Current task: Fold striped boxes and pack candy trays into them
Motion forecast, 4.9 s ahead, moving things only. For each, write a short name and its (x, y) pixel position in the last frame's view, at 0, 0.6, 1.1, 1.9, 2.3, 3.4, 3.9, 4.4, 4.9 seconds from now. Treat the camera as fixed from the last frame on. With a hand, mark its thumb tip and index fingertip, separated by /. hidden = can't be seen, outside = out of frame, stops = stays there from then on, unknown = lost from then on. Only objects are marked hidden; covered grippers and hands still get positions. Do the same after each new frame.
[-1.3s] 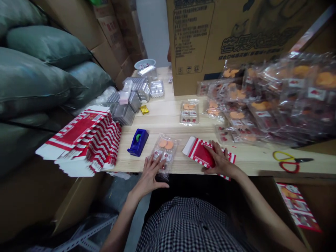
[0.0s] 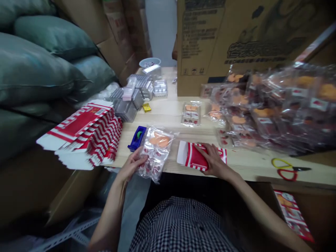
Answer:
clear wrapped candy tray: (155, 153) (161, 170) (164, 167) (166, 163) (167, 158) hidden hidden hidden hidden
red and white striped box: (201, 156) (197, 157) (197, 159) (197, 160) (197, 158) (200, 150) (217, 142) (201, 143) (196, 151)
left hand: (150, 157)/(150, 147) (156, 167)/(160, 154) (168, 155)/(171, 152) (176, 153)/(176, 149) (155, 158)/(152, 150) (176, 148)/(177, 140) (179, 152)/(180, 150) (202, 154)/(190, 138) (191, 149)/(178, 133)
right hand: (202, 167)/(197, 145) (200, 169)/(190, 148) (196, 177)/(188, 151) (194, 173)/(188, 150) (193, 171)/(187, 150) (199, 160)/(198, 139) (242, 140)/(213, 134) (192, 159)/(224, 141) (214, 149)/(224, 140)

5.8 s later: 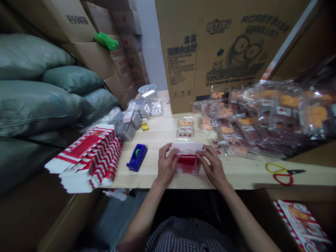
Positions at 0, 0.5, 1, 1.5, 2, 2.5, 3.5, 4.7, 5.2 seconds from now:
red and white striped box: (187, 159) (186, 158) (188, 157) (188, 160) (187, 162) (186, 161) (184, 204) stops
left hand: (177, 157)/(179, 151) (173, 153)/(175, 148) (174, 152)/(176, 148) (175, 157)/(178, 151) (173, 153)/(171, 150) (175, 150)/(181, 150) (178, 176)/(180, 173) (180, 176)/(179, 180) (183, 178)/(183, 180)
right hand: (200, 157)/(195, 154) (199, 153)/(195, 150) (203, 152)/(202, 147) (201, 155)/(201, 158) (201, 153)/(205, 149) (199, 150)/(198, 152) (190, 175)/(188, 175) (192, 176)/(188, 173) (191, 177)/(188, 176)

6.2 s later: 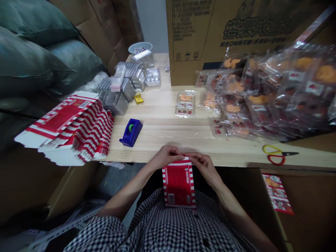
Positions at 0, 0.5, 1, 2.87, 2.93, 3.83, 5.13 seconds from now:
red and white striped box: (178, 183) (179, 184) (182, 181) (176, 159) (185, 172) (176, 171) (180, 151)
left hand: (184, 158)/(182, 160) (184, 159)/(184, 160) (174, 161)/(175, 154) unknown
right hand: (190, 159)/(185, 155) (188, 163)/(185, 156) (195, 163)/(193, 160) (191, 153)/(191, 146) (192, 154)/(191, 147) (188, 160)/(187, 152) (190, 163)/(182, 155)

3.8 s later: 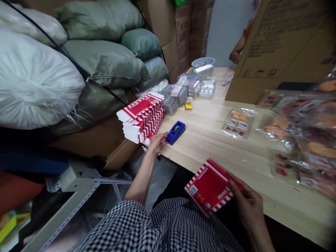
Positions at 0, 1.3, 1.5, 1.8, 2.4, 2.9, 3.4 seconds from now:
red and white striped box: (211, 187) (232, 168) (230, 168) (232, 165) (239, 172) (241, 163) outside
left hand: (168, 134)/(167, 137) (231, 166)/(227, 176) (229, 166)/(226, 176) (236, 165)/(231, 172) (219, 155)/(214, 163) (230, 173)/(230, 164) outside/(325, 234)
right hand: (231, 182)/(229, 173) (239, 187)/(235, 174) (239, 186)/(236, 173) (241, 182)/(236, 163) (253, 182)/(251, 163) (262, 212)/(285, 198) outside

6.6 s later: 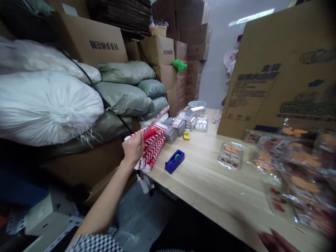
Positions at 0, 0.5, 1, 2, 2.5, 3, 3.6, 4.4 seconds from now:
red and white striped box: (149, 129) (223, 206) (231, 226) (235, 227) (232, 229) (240, 234) (239, 230) (235, 224)
left hand: (143, 135)/(144, 137) (214, 197)/(209, 181) (233, 213)/(228, 194) (232, 208)/(232, 202) (225, 198)/(225, 197) (228, 195)/(231, 195) (231, 196)/(232, 199) (234, 201)/(235, 200)

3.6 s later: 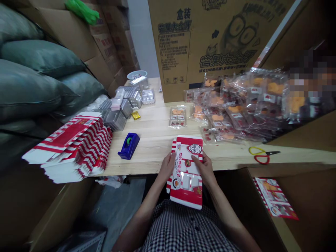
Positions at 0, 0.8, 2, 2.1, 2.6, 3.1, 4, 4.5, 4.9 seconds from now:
red and white striped box: (186, 172) (183, 170) (183, 170) (181, 169) (180, 173) (181, 174) (176, 181) (175, 172) (175, 181)
left hand: (177, 153)/(180, 154) (179, 155)/(182, 153) (174, 161)/(175, 153) (169, 154)/(167, 143) (163, 147)/(167, 140) (168, 146)/(169, 147) (166, 159)/(164, 148) (164, 154)/(165, 146) (162, 160)/(166, 160)
right hand: (193, 155)/(193, 149) (196, 157)/(196, 146) (197, 163)/(199, 149) (196, 163)/(197, 147) (193, 153)/(192, 141) unknown

